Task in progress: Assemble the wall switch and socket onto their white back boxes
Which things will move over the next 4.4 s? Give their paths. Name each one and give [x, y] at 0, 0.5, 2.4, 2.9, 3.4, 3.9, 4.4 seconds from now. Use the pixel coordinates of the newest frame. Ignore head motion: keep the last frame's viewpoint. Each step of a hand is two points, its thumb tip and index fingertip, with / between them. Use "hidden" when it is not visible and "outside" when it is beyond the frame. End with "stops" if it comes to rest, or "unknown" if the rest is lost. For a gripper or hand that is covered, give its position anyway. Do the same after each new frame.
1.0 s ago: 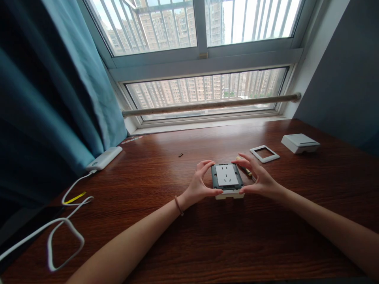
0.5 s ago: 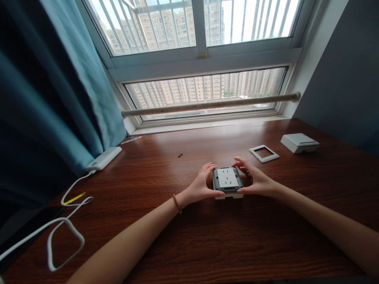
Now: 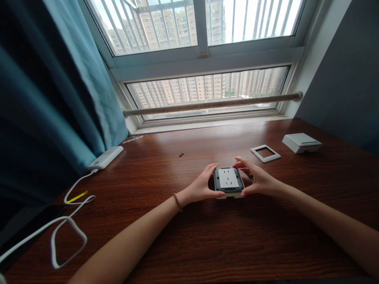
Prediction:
left hand: [224, 197]/[221, 165] [223, 199]/[220, 165] [228, 204]/[225, 170] [227, 203]/[225, 170] [211, 170]/[209, 160] [178, 152]/[177, 153] [179, 154]/[177, 155]

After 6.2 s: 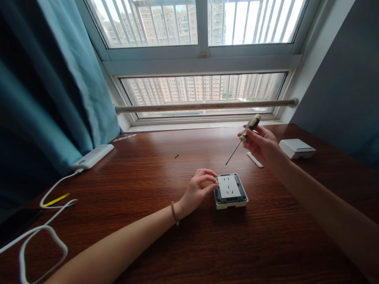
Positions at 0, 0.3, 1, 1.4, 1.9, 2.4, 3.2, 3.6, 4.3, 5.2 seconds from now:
yellow and black screwdriver: [248, 132] [240, 148] [237, 151] [235, 154] [234, 154] [233, 156] [230, 160] [220, 159] [226, 160] [224, 160]
left hand: [218, 185]/[218, 186] [218, 186]/[218, 185] [219, 186]/[219, 186] [219, 187]/[219, 186] [219, 187]/[221, 185] [220, 188]/[220, 182] [226, 205]/[222, 174] [227, 206]/[222, 175] stops
right hand: [246, 133]/[246, 131] [233, 152]/[240, 149] [231, 158]/[237, 151] [229, 165]/[232, 153] [228, 164]/[232, 153] [226, 166]/[231, 155] [227, 168]/[231, 144] [222, 151]/[218, 143] [227, 156]/[223, 147] [229, 153]/[220, 144]

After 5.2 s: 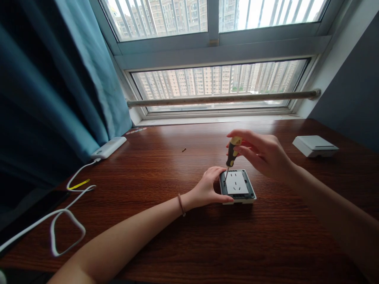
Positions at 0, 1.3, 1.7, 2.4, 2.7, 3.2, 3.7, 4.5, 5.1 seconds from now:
right hand: [237, 148]/[228, 138] [237, 146]/[228, 136] [237, 145]/[230, 135] [229, 154]/[230, 143] [232, 151]/[230, 139] [225, 156]/[227, 139] [230, 155]/[224, 138] [232, 150]/[224, 134] [229, 156]/[225, 142]

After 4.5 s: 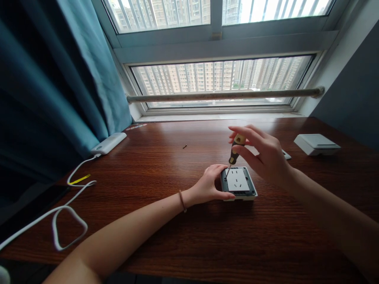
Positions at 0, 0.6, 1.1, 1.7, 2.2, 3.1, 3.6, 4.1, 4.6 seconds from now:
yellow and black screwdriver: [235, 151] [236, 156] [233, 154] [232, 152] [231, 153] [227, 152] [220, 149] [219, 149] [228, 150]
left hand: [235, 200]/[230, 167] [235, 199]/[231, 168] [237, 197]/[232, 167] [233, 166]/[234, 145] [235, 166]/[237, 157] [232, 161]/[235, 148] [234, 159]/[233, 138] [231, 160]/[226, 143] [232, 161]/[234, 148]
right hand: [236, 147]/[228, 130] [233, 152]/[228, 138] [229, 155]/[229, 141] [223, 152]/[225, 140] [235, 204]/[226, 168] [233, 200]/[226, 168] stops

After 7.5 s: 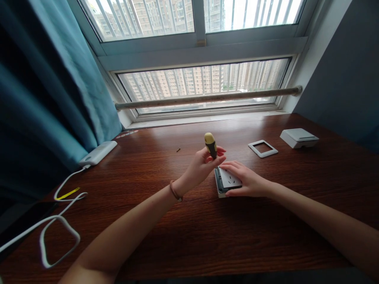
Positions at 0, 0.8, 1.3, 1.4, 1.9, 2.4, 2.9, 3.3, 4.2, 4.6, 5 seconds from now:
yellow and black screwdriver: [212, 150] [215, 151] [223, 148] [223, 150] [210, 151] [214, 150] [212, 148] [208, 150] [209, 154] [215, 151] [211, 153]
left hand: [226, 158]/[224, 153] [227, 164]/[226, 151] [225, 159]/[227, 145] [226, 161]/[228, 148] [224, 162]/[214, 155] [222, 159]/[224, 145] [220, 160]/[217, 152] [222, 160]/[213, 154] [227, 161]/[219, 157] [226, 161]/[225, 147] [226, 162]/[217, 154]

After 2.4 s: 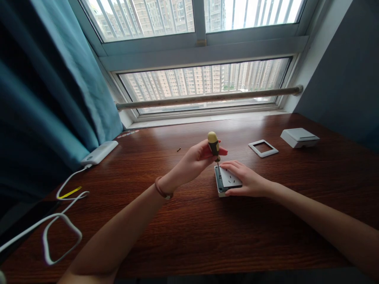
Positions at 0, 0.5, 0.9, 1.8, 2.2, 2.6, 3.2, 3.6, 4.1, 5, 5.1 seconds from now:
left hand: [222, 159]/[224, 144] [221, 159]/[217, 151] [222, 159]/[214, 153] [227, 160]/[219, 157] [226, 160]/[225, 147] [226, 162]/[217, 154] [224, 162]/[223, 153] [224, 158]/[222, 149] [222, 158]/[220, 149] [225, 161]/[216, 152] [225, 159]/[218, 149]

